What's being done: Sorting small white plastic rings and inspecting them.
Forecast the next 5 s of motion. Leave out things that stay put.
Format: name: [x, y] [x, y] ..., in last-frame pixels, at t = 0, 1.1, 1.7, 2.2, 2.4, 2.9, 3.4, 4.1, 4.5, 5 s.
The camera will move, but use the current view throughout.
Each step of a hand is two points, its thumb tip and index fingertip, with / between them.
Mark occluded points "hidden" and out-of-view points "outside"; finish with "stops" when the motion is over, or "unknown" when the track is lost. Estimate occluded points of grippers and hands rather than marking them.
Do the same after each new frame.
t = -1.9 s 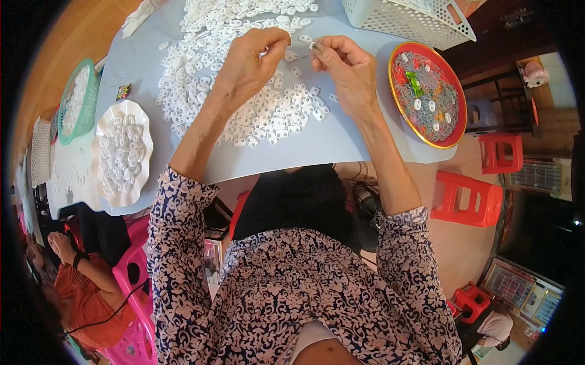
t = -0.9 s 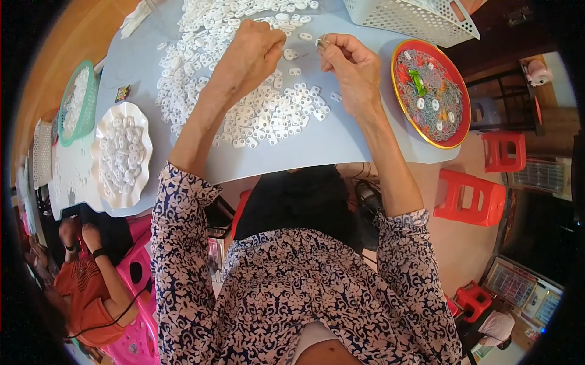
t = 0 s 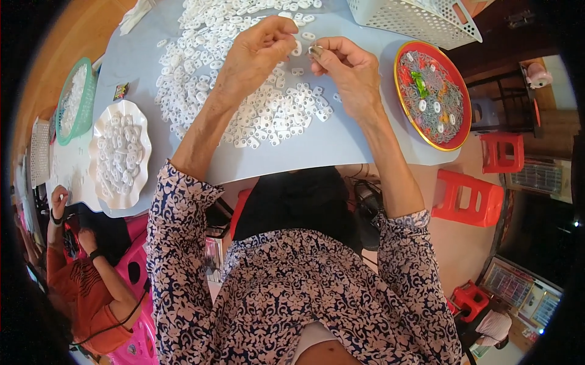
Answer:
white plastic ring assembly: [312, 50] hidden hidden [316, 43] [320, 44] [323, 39] [313, 47] [314, 47] [307, 38] [304, 44]
white oval plastic ring: [297, 48] [302, 45] [304, 45] [307, 46] [308, 44] [309, 40] hidden hidden hidden hidden
left hand: [292, 42]/[299, 38] [298, 40]/[307, 31] [301, 39]/[309, 29] [299, 43]/[307, 28] [304, 48]/[310, 33] [301, 45]/[307, 56] [284, 34]/[291, 50] [306, 49]/[308, 55] [299, 45]/[303, 50] [287, 36]/[295, 43]
right hand: [316, 50]/[311, 49] [307, 66]/[305, 64] [307, 61]/[304, 63] [324, 47]/[319, 45] [318, 50]/[314, 47] [326, 44]/[321, 43] [315, 50]/[309, 56] [320, 50]/[313, 47] [313, 44]/[308, 45] [317, 62]/[317, 63]

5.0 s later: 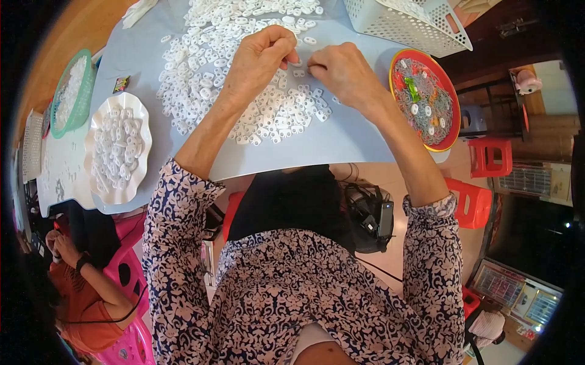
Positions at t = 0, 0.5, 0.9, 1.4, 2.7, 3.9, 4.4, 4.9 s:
white plastic ring assembly: [307, 48] [304, 53] [302, 57] [303, 63] [308, 58] [322, 48] [314, 52] [314, 52]
left hand: [292, 40]/[298, 47] [285, 44]/[291, 52] [294, 54]/[298, 61] [296, 62]/[299, 67] [303, 63]/[304, 66] [297, 59]/[295, 60] [296, 66]/[299, 59] [285, 58]/[286, 53]
right hand: [317, 67]/[317, 67] [310, 68]/[312, 65] [317, 56]/[313, 53] [314, 59]/[312, 46] [315, 53]/[314, 59] [325, 46]/[322, 46] [319, 51]/[313, 48] [320, 52]/[312, 48]

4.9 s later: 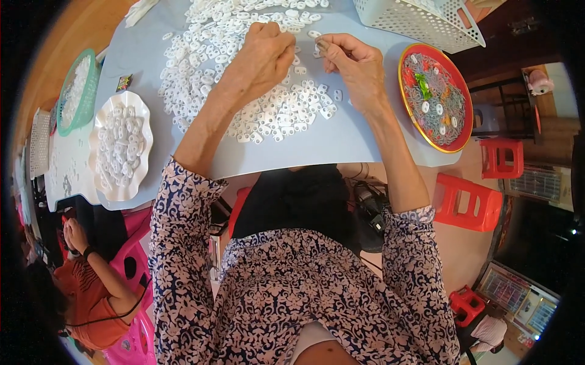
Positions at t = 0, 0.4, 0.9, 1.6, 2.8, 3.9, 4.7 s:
left hand: [288, 53]/[289, 47] [285, 63]/[290, 53] [294, 62]/[295, 53] [303, 41]/[309, 42] [299, 36]/[308, 44] [300, 39]/[301, 53] [307, 41]/[301, 60]
right hand: [324, 46]/[316, 43] [318, 49]/[313, 46] [319, 47]/[313, 46] [329, 41]/[317, 37] [319, 48]/[321, 35] [314, 52]/[314, 34] [305, 59]/[312, 44]

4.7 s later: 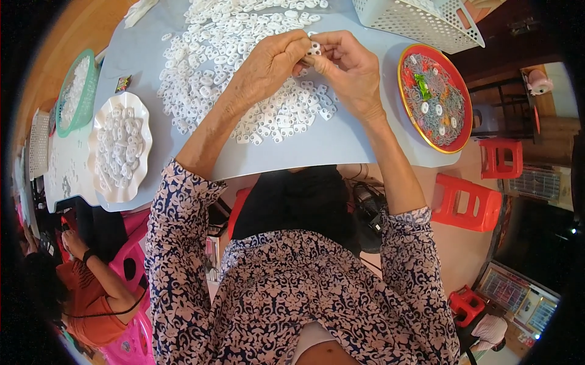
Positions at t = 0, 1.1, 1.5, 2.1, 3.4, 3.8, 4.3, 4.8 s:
white plastic ring assembly: [314, 49] [310, 38] [312, 44] [310, 43] hidden [315, 39] stops
left hand: [306, 41]/[300, 60] [299, 33]/[304, 43] [291, 25]/[299, 34] [292, 25]/[306, 35] [290, 21]/[303, 32] [296, 30]/[310, 41] [300, 33]/[311, 44] [304, 38]/[309, 52]
right hand: [304, 59]/[311, 44] [313, 53]/[315, 34] [316, 51]/[312, 44] stops

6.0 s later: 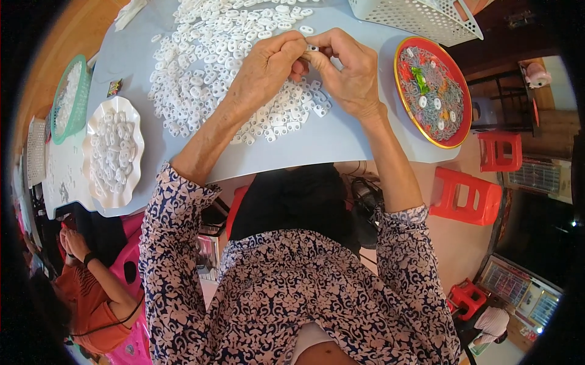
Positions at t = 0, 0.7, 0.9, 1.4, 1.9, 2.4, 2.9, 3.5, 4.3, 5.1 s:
white plastic ring assembly: [313, 48] outside hidden hidden hidden hidden hidden hidden hidden hidden
white oval plastic ring: hidden hidden hidden [286, 44] [291, 39] [296, 35] [283, 30] [286, 32] [291, 36] [293, 38]
left hand: [302, 43]/[309, 59] [274, 29]/[283, 38] [264, 19]/[275, 28] [268, 25]/[280, 36] [281, 34]/[288, 43] [293, 38]/[300, 44] [279, 32]/[288, 37] unknown
right hand: [305, 53]/[310, 41] outside outside [318, 49]/[315, 42] [316, 51]/[316, 46] [304, 36]/[302, 37] [342, 49]/[343, 47] [354, 52]/[355, 50] [357, 63]/[354, 63] [346, 62]/[349, 61]

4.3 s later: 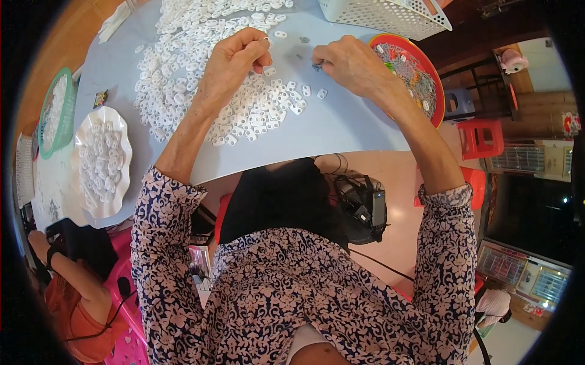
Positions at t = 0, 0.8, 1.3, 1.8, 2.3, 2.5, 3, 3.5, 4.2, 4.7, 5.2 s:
white oval plastic ring: [267, 40] [269, 42] [271, 44] [271, 46] [266, 41] [266, 40] [274, 48] stops
left hand: [264, 42]/[270, 48] [266, 44]/[272, 50] [268, 46]/[274, 51] [269, 46]/[274, 52] [265, 42]/[271, 48] [264, 42]/[272, 48] [271, 48]/[278, 56] [271, 48]/[276, 56] [271, 48]/[277, 56] [273, 55]/[279, 61] [273, 50]/[277, 60]
right hand: [330, 62]/[327, 62] [320, 62]/[322, 60] [321, 58]/[319, 59] [303, 61]/[305, 61] [292, 61]/[294, 59] [289, 64]/[289, 58] [284, 44]/[282, 34] [283, 46]/[283, 31] [284, 43]/[281, 48] stops

